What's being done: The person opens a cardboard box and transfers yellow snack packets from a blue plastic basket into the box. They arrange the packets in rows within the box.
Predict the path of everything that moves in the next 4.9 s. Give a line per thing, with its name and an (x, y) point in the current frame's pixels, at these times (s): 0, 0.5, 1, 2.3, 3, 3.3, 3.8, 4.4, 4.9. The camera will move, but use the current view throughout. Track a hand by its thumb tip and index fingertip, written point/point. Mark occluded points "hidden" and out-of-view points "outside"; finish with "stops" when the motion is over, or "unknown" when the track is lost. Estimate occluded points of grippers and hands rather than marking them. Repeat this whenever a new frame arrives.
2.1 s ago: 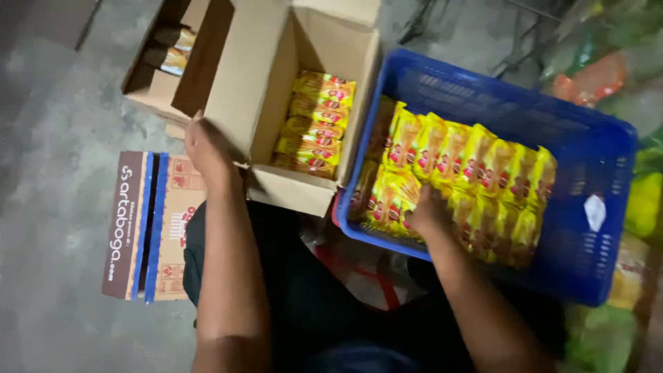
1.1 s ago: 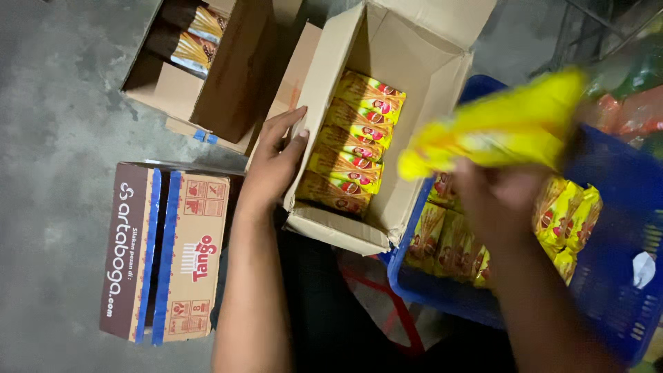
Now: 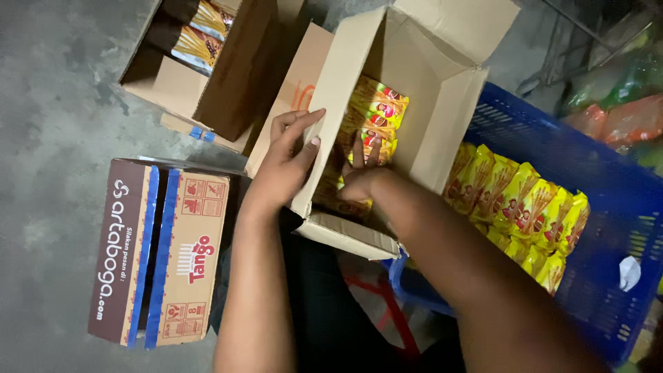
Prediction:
yellow snack packets: (357, 161) (358, 162) (355, 178) stops
yellow snack packets: (549, 275) (549, 275) (549, 275) (545, 280) (533, 270) (507, 269) (488, 262) (546, 264) (481, 170)
left hand: (316, 144)/(325, 116) (318, 144)/(323, 115) (318, 140)/(321, 115) (328, 256)/(320, 220) (325, 250)/(314, 215) (341, 263)/(325, 225) (339, 266)/(328, 225) (295, 217)/(260, 205) (313, 220)/(280, 200)
right hand: (334, 200)/(343, 157) (331, 203)/(344, 155) (430, 180)/(418, 163) (558, 306)/(547, 294) (535, 295)/(532, 291) (527, 308)/(519, 289) (506, 283)/(516, 255) (554, 277)/(576, 262) (474, 200)/(503, 175)

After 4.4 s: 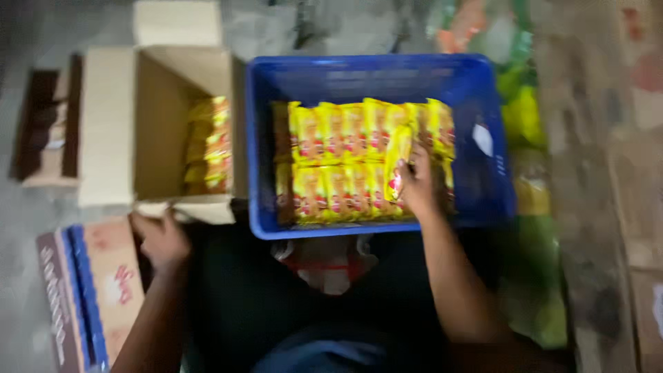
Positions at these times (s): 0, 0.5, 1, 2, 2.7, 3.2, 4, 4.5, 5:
yellow snack packets: (398, 162) (218, 106) (227, 114) (230, 120) (226, 115) (215, 117) stops
yellow snack packets: hidden hidden hidden hidden hidden (393, 176) (444, 182) (439, 180) (408, 179)
left hand: (166, 213)/(136, 216) (179, 209)/(157, 208) (185, 210)/(169, 207) (192, 210)/(173, 205) (182, 205)/(168, 203) (174, 200)/(164, 205) (156, 205)/(148, 205) (150, 205)/(135, 208) (151, 206)/(137, 208)
right hand: (398, 167)/(407, 147) (220, 127)/(217, 100) (215, 125)/(215, 120) (228, 149)/(222, 120) (229, 135)/(235, 119) (310, 155)/(302, 152) (435, 182)/(429, 184) (421, 208)/(422, 204) (399, 202)/(401, 207)

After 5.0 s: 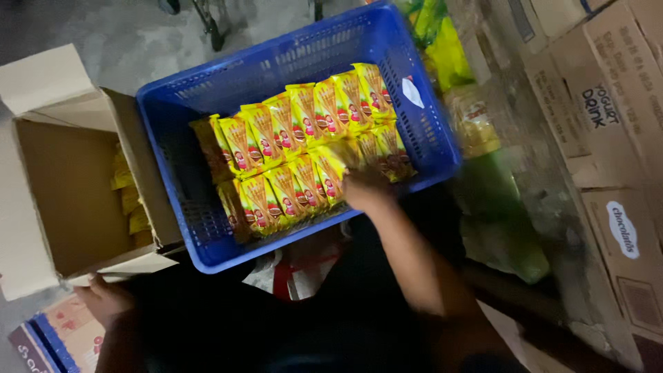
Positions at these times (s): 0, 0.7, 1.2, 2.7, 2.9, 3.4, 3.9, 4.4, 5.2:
yellow snack packets: (340, 166) (310, 180) (216, 191) (135, 153) (135, 152) (143, 151) (121, 154) stops
yellow snack packets: hidden hidden hidden hidden hidden hidden hidden (239, 200) (355, 165)
left hand: (90, 281)/(82, 285) (97, 285)/(91, 282) (118, 277)/(105, 280) (137, 271)/(128, 276) (135, 272)/(129, 277) (139, 271)/(132, 277) (138, 268)/(125, 273) (127, 264)/(111, 272) (102, 279)/(104, 278)
right hand: (344, 189)/(350, 192) (333, 190)/(322, 162) (235, 189)/(230, 167) (140, 178)/(137, 155) (137, 179)/(141, 161) (145, 183)/(147, 164) (125, 195)/(133, 177) (144, 244)/(127, 255) (354, 178)/(353, 177)

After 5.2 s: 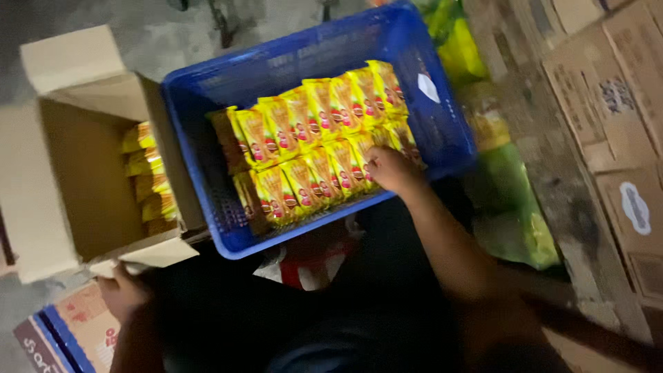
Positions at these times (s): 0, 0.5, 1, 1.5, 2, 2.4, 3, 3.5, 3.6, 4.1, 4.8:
yellow snack packets: (373, 155) (375, 155) (370, 157) (368, 138) (276, 157) (98, 187) (179, 204) (163, 216) stops
left hand: (117, 268)/(117, 269) (101, 267)/(104, 273) (98, 268)/(102, 275) (110, 267)/(105, 267) (135, 262)/(125, 269) (147, 250)/(125, 260) (152, 252)/(130, 257) (153, 253)/(135, 257) (151, 251)/(133, 257) (153, 253)/(136, 258) (149, 250)/(129, 256)
right hand: (369, 170)/(367, 169) (382, 173)/(376, 166) (368, 167)/(366, 160) (372, 142)/(380, 125) (298, 166)/(275, 153) (129, 202)/(107, 151) (183, 221)/(184, 213) (162, 218)/(168, 216) (166, 225)/(173, 223) (168, 225)/(169, 228) (98, 191)/(87, 185)

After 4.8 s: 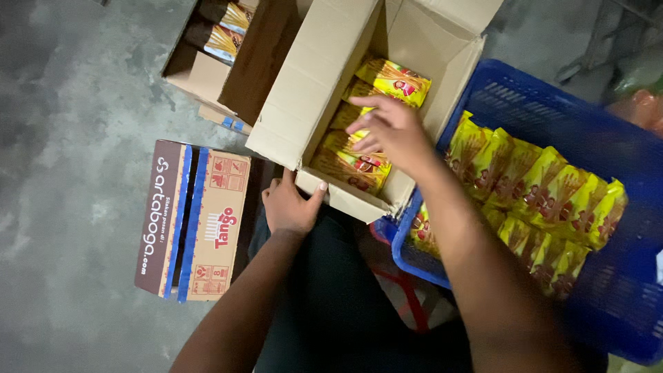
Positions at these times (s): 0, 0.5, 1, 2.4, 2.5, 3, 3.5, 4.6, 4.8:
yellow snack packets: hidden (529, 264) (567, 280) (530, 257) (540, 257) (568, 266) (398, 123) (365, 134) (366, 134)
left hand: (325, 189)/(298, 172) (317, 184)/(289, 172) (293, 174)/(281, 168) (291, 176)/(281, 163) (291, 176)/(281, 164) (299, 178)/(282, 168) (324, 182)/(289, 169) (329, 188)/(304, 182) (330, 188)/(304, 181)
right hand: (367, 126)/(355, 108) (475, 234)/(468, 227) (549, 276)/(538, 267) (525, 264)/(528, 252) (540, 269)/(547, 252) (570, 270)/(584, 234) (393, 163)/(421, 103) (338, 169)/(338, 145) (339, 152)/(352, 128)

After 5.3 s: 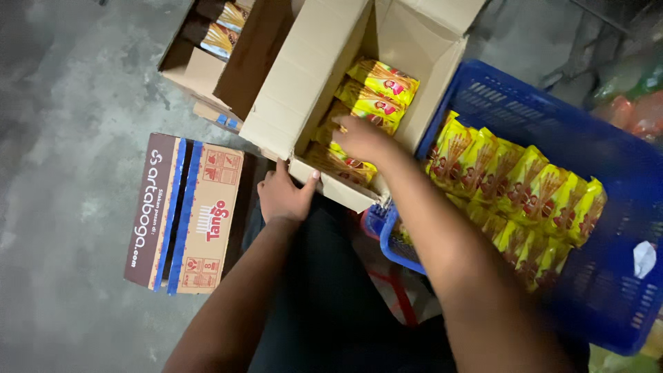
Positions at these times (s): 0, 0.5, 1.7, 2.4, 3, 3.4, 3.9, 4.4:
yellow snack packets: hidden (502, 249) (509, 252) (511, 252) (570, 267) (494, 186) (375, 91) (377, 104)
left hand: (318, 176)/(291, 171) (306, 177)/(281, 164) (277, 164)/(272, 164) (282, 170)/(276, 155) (290, 169)/(279, 162) (315, 175)/(283, 166) (321, 178)/(292, 168) (325, 181)/(300, 172)
right hand: (336, 137)/(333, 128) (467, 226)/(457, 216) (483, 248)/(476, 235) (489, 250)/(488, 244) (549, 246)/(525, 227) (453, 200)/(483, 152) (358, 113)/(352, 87) (348, 138)/(350, 119)

